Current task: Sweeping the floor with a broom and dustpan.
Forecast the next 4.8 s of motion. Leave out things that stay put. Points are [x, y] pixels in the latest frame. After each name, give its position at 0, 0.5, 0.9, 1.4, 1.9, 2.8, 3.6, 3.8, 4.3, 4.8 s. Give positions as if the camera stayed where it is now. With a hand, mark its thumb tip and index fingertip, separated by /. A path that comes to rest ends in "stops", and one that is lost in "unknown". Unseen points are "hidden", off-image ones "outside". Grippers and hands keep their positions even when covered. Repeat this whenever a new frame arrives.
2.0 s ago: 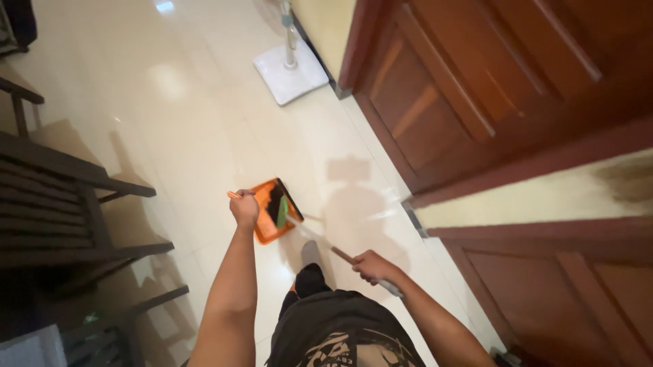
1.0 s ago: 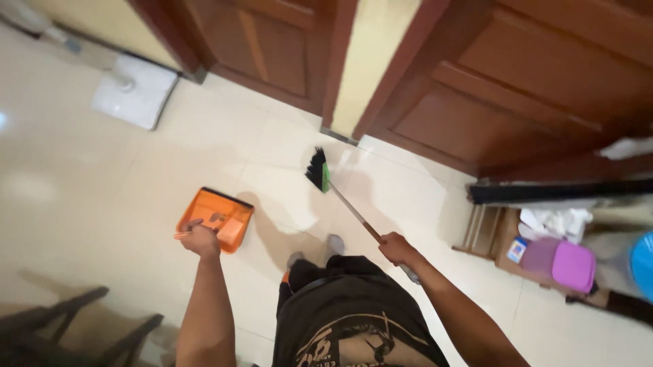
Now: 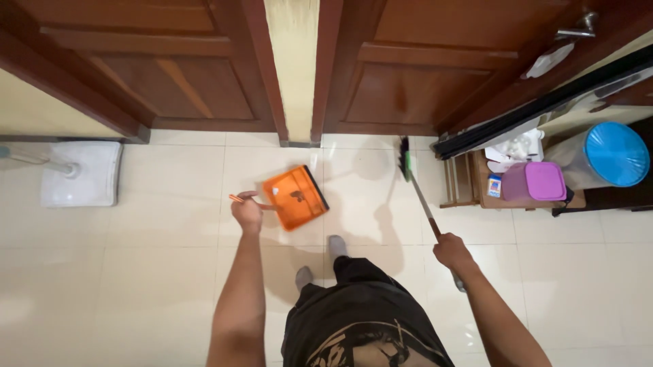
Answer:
orange long-handled dustpan: [294, 198] [292, 202] [284, 205] [283, 214] [302, 227] [319, 231] [328, 239] [328, 242] [321, 242] [313, 239]
broom with green head and black bristles: [425, 206] [403, 191] [344, 232] [354, 242] [432, 256] [351, 279] [466, 282] [424, 280] [356, 293] [435, 287]
left hand: [248, 200]/[256, 194] [253, 186]/[258, 192] [243, 187]/[249, 193] [242, 202]/[248, 200] [279, 206]/[285, 206] [292, 206]/[299, 207] [304, 236]/[308, 235] [303, 239]/[307, 239] [292, 230]/[300, 230] [285, 217]/[293, 216]
right hand: [436, 243]/[438, 240] [414, 225]/[417, 222] [374, 263]/[375, 262] [383, 277]/[382, 269] [428, 296]/[432, 292] [376, 322]/[371, 317] [462, 313]/[462, 310] [429, 318]/[429, 304] [382, 331]/[377, 327] [437, 338]/[436, 329]

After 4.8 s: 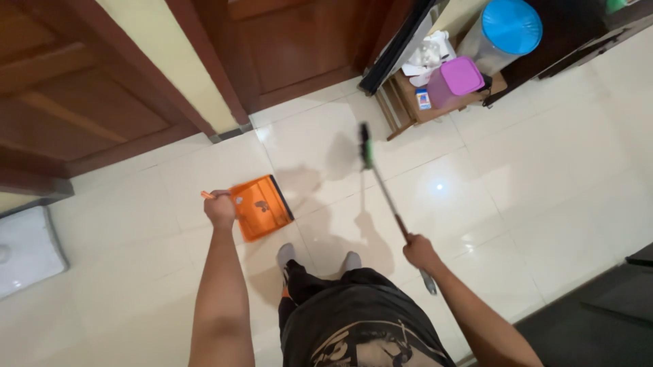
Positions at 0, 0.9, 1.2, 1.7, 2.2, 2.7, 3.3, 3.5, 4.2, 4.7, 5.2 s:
orange long-handled dustpan: [260, 207] [223, 213] [205, 215] [200, 216] [214, 196] [243, 189] [242, 190] [243, 188] [285, 176] [353, 176] [365, 180]
broom with green head and black bristles: [390, 203] [308, 168] [253, 181] [252, 244] [340, 205] [379, 214] [271, 235] [285, 220] [444, 232] [450, 224] [390, 229]
left hand: [222, 198]/[231, 194] [166, 210]/[170, 208] [151, 227]/[152, 221] [146, 217]/[151, 213] [178, 186]/[184, 181] [214, 167]/[221, 165] [207, 170]/[216, 168] [206, 165]/[215, 163] [256, 154]/[263, 145] [312, 160]/[322, 153] [346, 154]/[352, 152]
right hand: [406, 246]/[404, 239] [323, 198]/[327, 195] [287, 212]/[289, 206] [296, 260]/[292, 259] [353, 247]/[357, 241] [378, 245]/[383, 241] [303, 266]/[302, 257] [317, 257]/[318, 251] [442, 266]/[439, 267] [441, 253]/[444, 251] [413, 263]/[408, 259]

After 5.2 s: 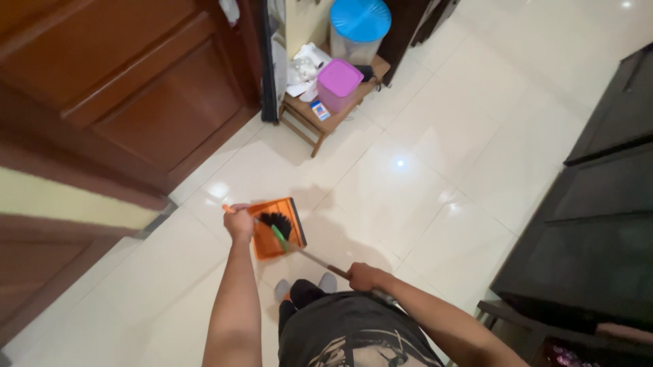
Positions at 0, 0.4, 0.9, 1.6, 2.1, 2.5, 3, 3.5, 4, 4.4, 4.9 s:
orange long-handled dustpan: [276, 228] [278, 219] [280, 207] [300, 158] [329, 173] [342, 177] [361, 197] [387, 221] [401, 191] [417, 163] [433, 154]
broom with green head and black bristles: [321, 262] [342, 235] [385, 178] [411, 116] [408, 84] [399, 94] [404, 144] [419, 174] [427, 89] [416, 74] [412, 77]
left hand: [243, 213]/[250, 208] [243, 195]/[252, 189] [243, 171]/[251, 164] [260, 172]/[264, 160] [301, 187]/[304, 179] [321, 206]/[322, 197] [343, 218]/[345, 214] [376, 253]/[373, 245] [396, 222]/[389, 214] [422, 190]/[412, 183] [446, 185]/[435, 181]
right hand: [354, 285]/[351, 282] [373, 257]/[370, 258] [399, 204]/[398, 207] [426, 135]/[427, 143] [423, 99]/[427, 101] [419, 103]/[416, 99] [441, 130]/[434, 131] [455, 146]/[448, 150] [462, 78]/[459, 82] [433, 82]/[434, 81] [420, 97]/[423, 98]

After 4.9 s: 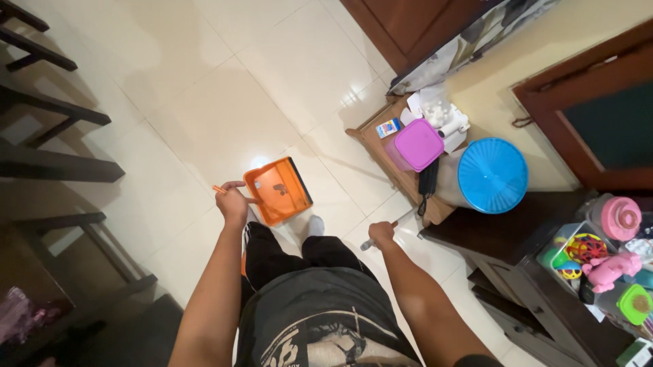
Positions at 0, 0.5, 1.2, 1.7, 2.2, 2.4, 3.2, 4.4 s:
orange long-handled dustpan: [278, 191] [280, 198] [275, 216] [273, 222] [274, 222] [274, 221] [282, 199] [277, 218]
broom with green head and black bristles: [399, 220] [392, 223] [361, 246] [328, 278] [376, 251] [388, 236] [365, 225] [327, 272]
left hand: [233, 190]/[243, 182] [236, 197]/[247, 196] [240, 216]/[251, 213] [250, 206]/[258, 205] [246, 210]/[256, 207] [248, 213]/[257, 211] [252, 221]/[263, 217] [257, 214]/[265, 210]
right hand: [373, 226]/[372, 231] [371, 243]/[374, 247] [354, 291]/[359, 290] [353, 319]/[353, 314] [374, 283]/[374, 277] [375, 268]/[381, 261] [344, 250]/[356, 245] [355, 313]/[356, 309]

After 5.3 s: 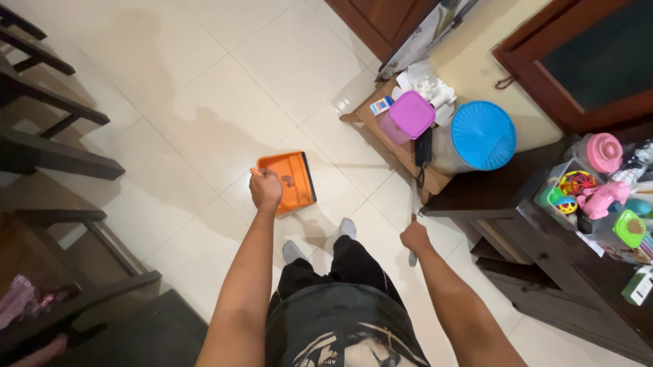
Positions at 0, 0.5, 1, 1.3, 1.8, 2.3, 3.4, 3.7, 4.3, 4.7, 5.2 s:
orange long-handled dustpan: [288, 181] [285, 181] [291, 180] [297, 181] [312, 208] [330, 224] [338, 225] [330, 224] [319, 201] [316, 173] [319, 173]
broom with green head and black bristles: [414, 212] [339, 230] [362, 219] [405, 222] [431, 213] [430, 205] [382, 250] [384, 242] [405, 189] [386, 162] [377, 151]
left hand: [269, 174]/[276, 177] [271, 174]/[277, 177] [274, 166]/[280, 168] [283, 172]/[288, 170] [282, 198]/[289, 192] [296, 236]/[300, 222] [300, 220]/[307, 215] [292, 224]/[297, 218] [282, 210]/[285, 200] [271, 192]/[276, 183] [268, 181]/[276, 173]
right hand: [406, 233]/[411, 231] [367, 258]/[366, 256] [379, 262]/[378, 261] [406, 255]/[406, 257] [427, 235]/[427, 239] [424, 224]/[430, 217] [421, 265]/[412, 262] [420, 264]/[415, 260] [409, 221]/[408, 213] [380, 193]/[384, 187] [372, 181]/[373, 180]

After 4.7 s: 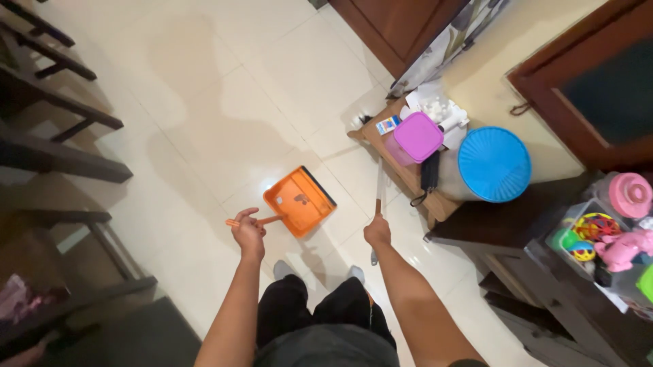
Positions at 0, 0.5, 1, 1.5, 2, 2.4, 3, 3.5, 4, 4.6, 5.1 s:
orange long-handled dustpan: [299, 202] [302, 201] [310, 213] [317, 228] [301, 263] [289, 280] [271, 293] [241, 316] [222, 343] [211, 340] [208, 329]
broom with green head and black bristles: [380, 191] [375, 177] [355, 246] [363, 276] [421, 250] [397, 260] [349, 282] [360, 231] [327, 243] [271, 326] [262, 302]
left hand: [250, 219]/[256, 210] [247, 207]/[256, 200] [274, 220]/[284, 216] [291, 228]/[293, 230] [283, 254]/[286, 250] [279, 264]/[280, 265] [238, 280]/[246, 276] [187, 325]/[196, 314] [182, 343]/[190, 335] [159, 354]/[169, 346] [157, 361]/[163, 348]
right hand: [371, 224]/[377, 217] [367, 208]/[369, 207] [356, 285]/[359, 278] [393, 309]/[393, 308] [434, 286]/[437, 280] [416, 295]/[410, 271] [388, 303]/[389, 303] [386, 261]/[386, 259] [351, 269]/[355, 260] [306, 329]/[311, 322] [296, 296]/[300, 292]

